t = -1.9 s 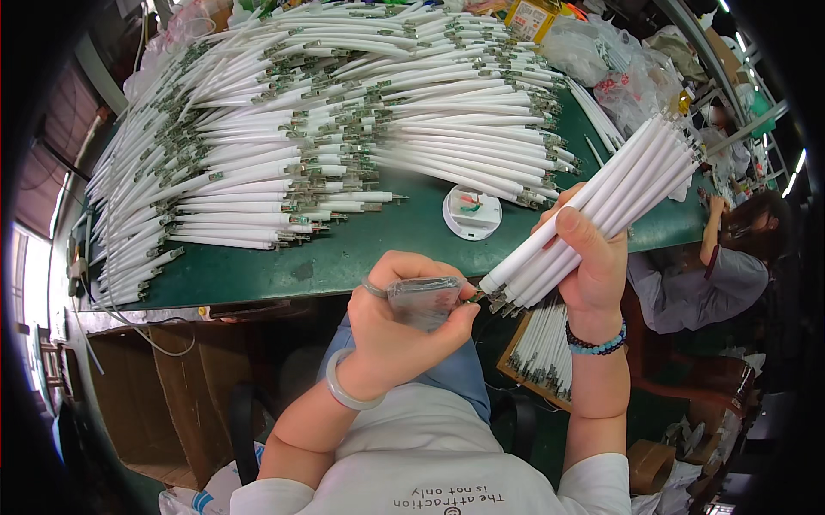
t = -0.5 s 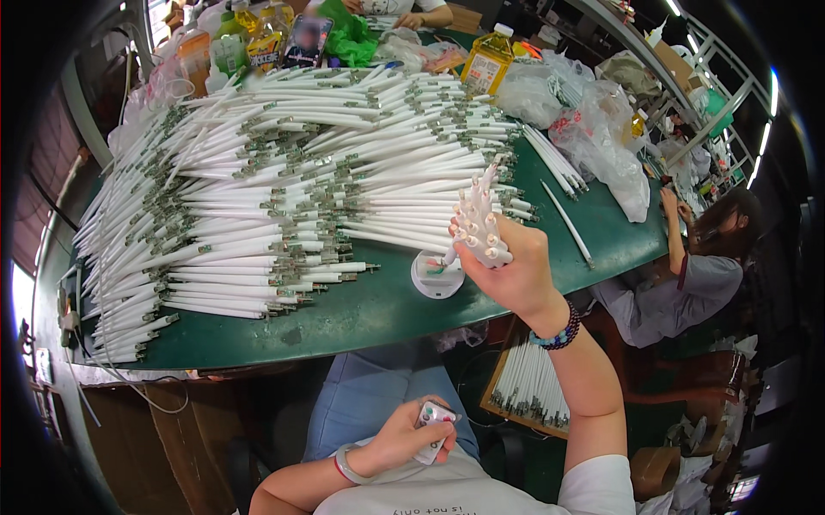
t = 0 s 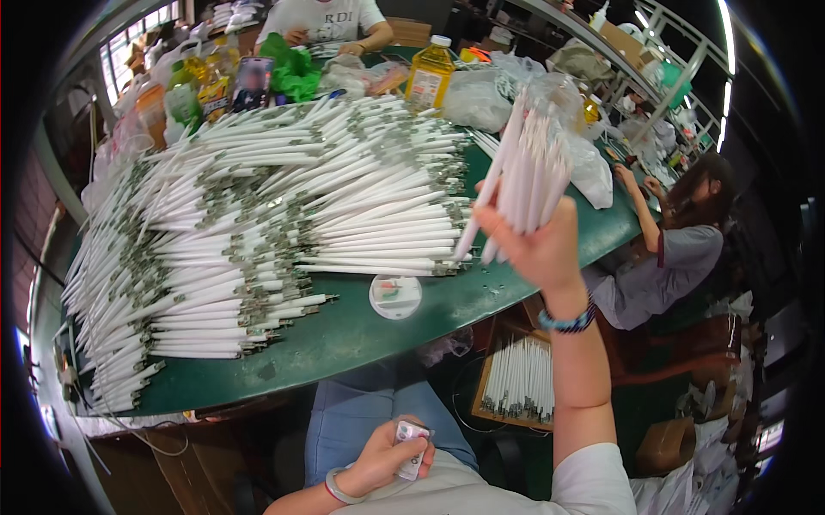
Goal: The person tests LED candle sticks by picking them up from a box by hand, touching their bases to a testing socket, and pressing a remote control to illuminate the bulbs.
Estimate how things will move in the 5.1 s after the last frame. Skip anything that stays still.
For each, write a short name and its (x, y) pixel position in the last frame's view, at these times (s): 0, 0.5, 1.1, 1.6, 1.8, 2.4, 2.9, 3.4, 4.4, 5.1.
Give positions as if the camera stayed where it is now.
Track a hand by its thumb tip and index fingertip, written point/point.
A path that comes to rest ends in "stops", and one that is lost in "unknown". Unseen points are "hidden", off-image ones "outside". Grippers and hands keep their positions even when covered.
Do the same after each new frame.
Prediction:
small remote control in plastic wrap: (411, 449) (402, 438) (397, 428) (404, 438) (406, 441) (401, 449) (405, 450) (401, 447) hidden (382, 243)
bundle of white LED candle sticks: (523, 180) (545, 200) (571, 166) (558, 251) (557, 260) (435, 246) (433, 242) (408, 213) (535, 250) (513, 260)
white LED candle stick: hidden hidden hidden hidden hidden hidden hidden hidden (351, 251) (384, 237)
white LED candle stick: (490, 180) (500, 181) (507, 183) stops
left hand: (422, 444)/(425, 438) (412, 430)/(416, 423) (404, 420)/(408, 411) (414, 431)/(416, 426) (417, 433)/(418, 429) (413, 441)/(416, 439) (401, 427)/(414, 435) (392, 421)/(410, 430) (377, 282)/(380, 264) (388, 271)/(385, 242)
right hand: (480, 223)/(486, 204) (550, 210)/(553, 202) (553, 173)/(554, 167) (526, 259)/(531, 248) (509, 268)/(514, 254) (410, 261)/(418, 252) (407, 262)/(419, 253) (424, 214)/(416, 199) (487, 257)/(496, 250) (470, 270)/(478, 263)

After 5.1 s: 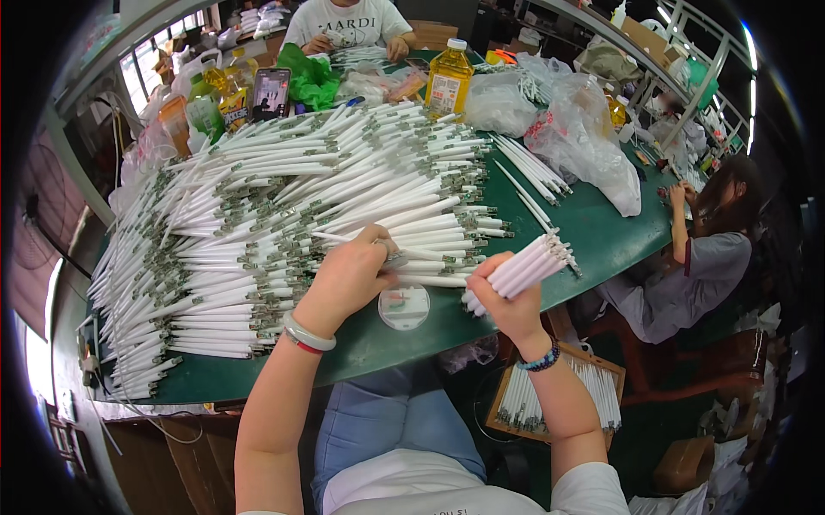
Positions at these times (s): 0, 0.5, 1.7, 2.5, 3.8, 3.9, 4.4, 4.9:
small remote control in plastic wrap: (388, 254) (393, 253) (388, 351) (418, 452) (406, 455) stops
bundle of white LED candle sticks: (518, 273) (511, 237) (514, 255) (503, 270) (417, 271) (416, 271) (415, 248) (404, 243)
left hand: (393, 282)/(391, 253) (396, 273)/(389, 249) (407, 371)/(401, 326) (430, 449)/(442, 439) (410, 436)/(422, 437) (410, 439)/(423, 439) (415, 440)/(420, 441) (416, 441)/(417, 443)
right hand: (473, 282)/(482, 276) (472, 245)/(479, 242) (466, 275)/(476, 264) (465, 285)/(470, 274) (403, 292)/(403, 268) (401, 292)/(403, 270) (399, 277)/(407, 256) (391, 278)/(400, 254)

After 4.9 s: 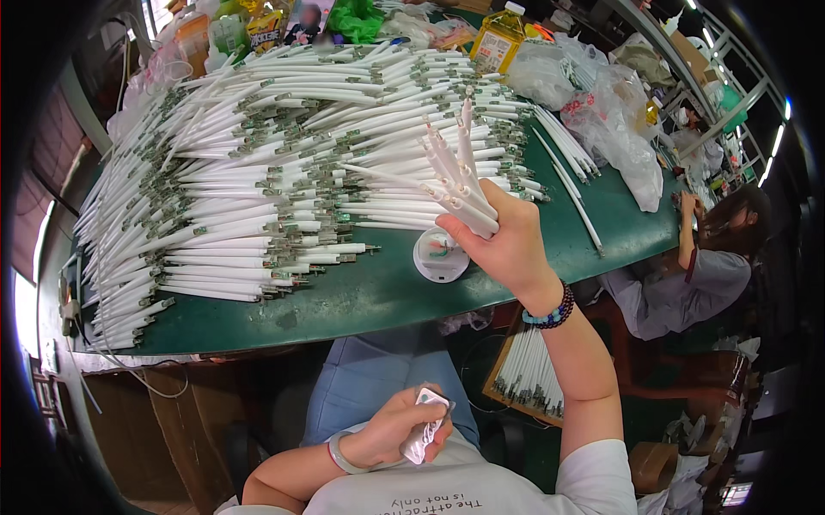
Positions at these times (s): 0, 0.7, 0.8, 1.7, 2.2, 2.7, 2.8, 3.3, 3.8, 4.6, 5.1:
small remote control in plastic wrap: (424, 425) (418, 421) (420, 418) (396, 386) (395, 388) (400, 385) (400, 385) (414, 394) (434, 393) (442, 393) (445, 391)
bundle of white LED candle sticks: (462, 187) (533, 180) (539, 192) (527, 206) (526, 205) (529, 205) (529, 206) (479, 231) (451, 247) (433, 247) (434, 248)
left hand: (438, 406)/(439, 408) (417, 393)/(430, 403) (423, 401)/(431, 401) (416, 394)/(402, 371) (416, 394)/(402, 371) (422, 391)/(407, 370) (421, 392)/(407, 371) (425, 364)/(426, 357) (425, 372)/(437, 382) (431, 370)/(445, 377) (430, 367)/(442, 374)
right hand: (442, 223)/(454, 198) (478, 211)/(486, 199) (496, 204)/(500, 199) (492, 219)/(490, 206) (491, 217)/(491, 207) (493, 215)/(495, 213) (492, 215)/(495, 214) (451, 257)/(452, 245) (426, 282)/(434, 270) (419, 285)/(438, 275) unknown

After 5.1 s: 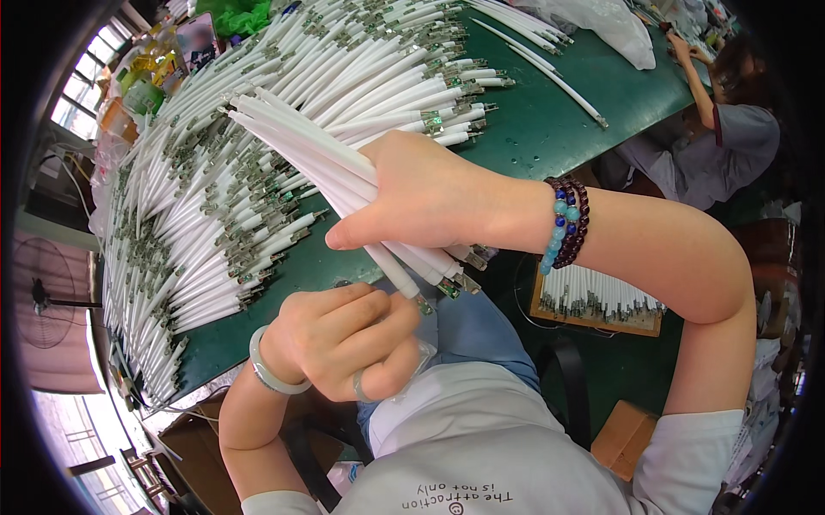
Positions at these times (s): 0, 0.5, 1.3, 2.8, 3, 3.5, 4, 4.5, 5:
small remote control in plastic wrap: (412, 357) (410, 359) (427, 398) (449, 305) (518, 213) (539, 224) (539, 217) (544, 223) (504, 221)
bundle of white LED candle sticks: (354, 194) (359, 194) (561, 91) (628, 14) (671, 105) (661, 149) (662, 145) (669, 148) (670, 119)
white LED candle stick: hidden hidden hidden hidden hidden (681, 143) (681, 134) (676, 131) (666, 106)
left hand: (393, 331)/(397, 339) (398, 339)/(401, 341) (436, 385)/(439, 377) (502, 314)/(489, 282) (574, 239)/(557, 204) (598, 245)/(578, 216) (584, 238)/(567, 211) (584, 242)/(567, 210) (556, 241)/(532, 208)

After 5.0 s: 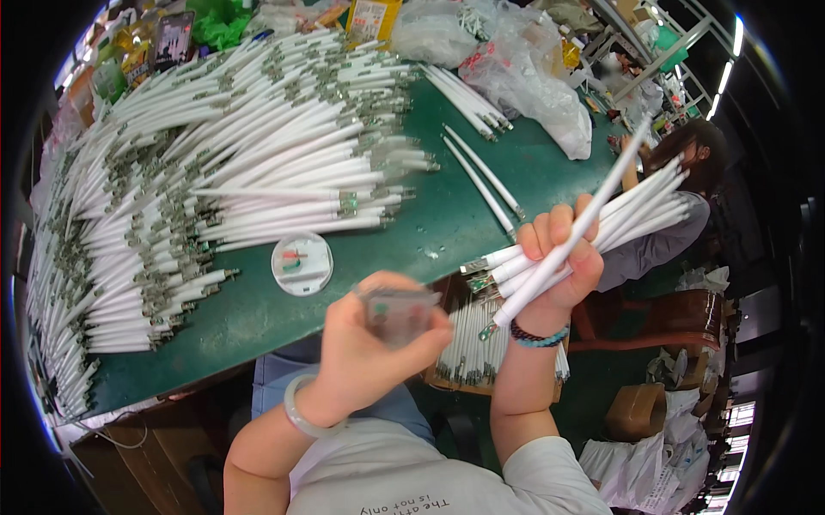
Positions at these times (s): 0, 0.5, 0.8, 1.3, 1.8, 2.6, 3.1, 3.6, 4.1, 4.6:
small remote control in plastic wrap: (400, 317) (329, 402) (300, 400) (327, 420) (336, 441) (330, 441) (319, 439) (323, 434) stops
bundle of white LED candle sticks: (580, 236) (476, 106) (527, 81) (458, 218) (380, 207) (304, 219) (294, 169) (408, 141) (313, 236) (312, 220)
white LED candle stick: (574, 236) (480, 133) (455, 111) (455, 111) hidden hidden hidden hidden hidden hidden
left hand: (445, 339)/(428, 307) (357, 422)/(345, 397) (328, 420)/(316, 395) (353, 442)/(346, 417) (354, 446)/(354, 430) (321, 410)/(337, 417) (302, 404)/(331, 419) (313, 406)/(333, 413) (323, 414)/(333, 417) (318, 407)/(333, 413)
right hand: (581, 245)/(589, 232) (485, 117)/(489, 107) (506, 93)/(512, 87) (394, 242)/(404, 222) (321, 246)/(328, 233) (288, 247)/(288, 235) (332, 162)/(327, 152) (342, 185)/(346, 164) (284, 242)/(282, 227) (284, 238)/(279, 223)

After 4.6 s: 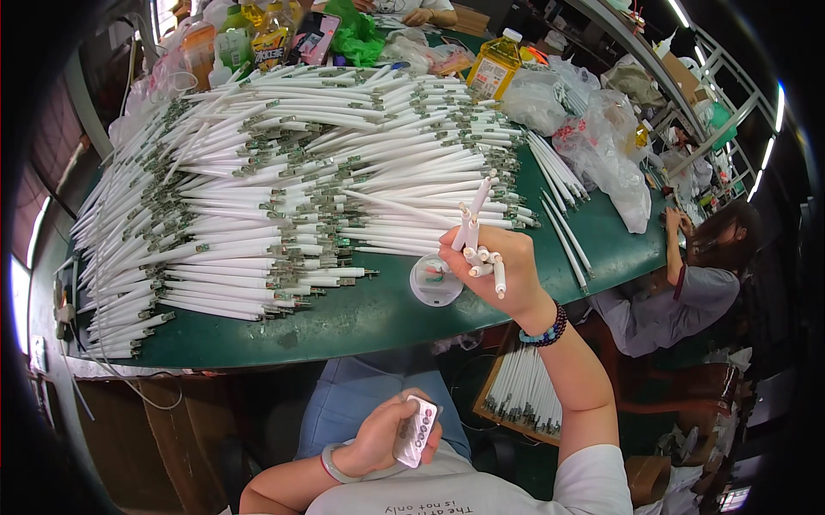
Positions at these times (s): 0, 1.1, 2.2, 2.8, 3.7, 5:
bundle of white LED candle sticks: (477, 245) (549, 224) (516, 237) (477, 233) (443, 209) (468, 237)
right hand: (447, 253)/(448, 240) (498, 233)/(497, 224) (476, 247)/(488, 241) (453, 255)/(467, 236) (471, 219)/(475, 206) (456, 249)/(458, 241)

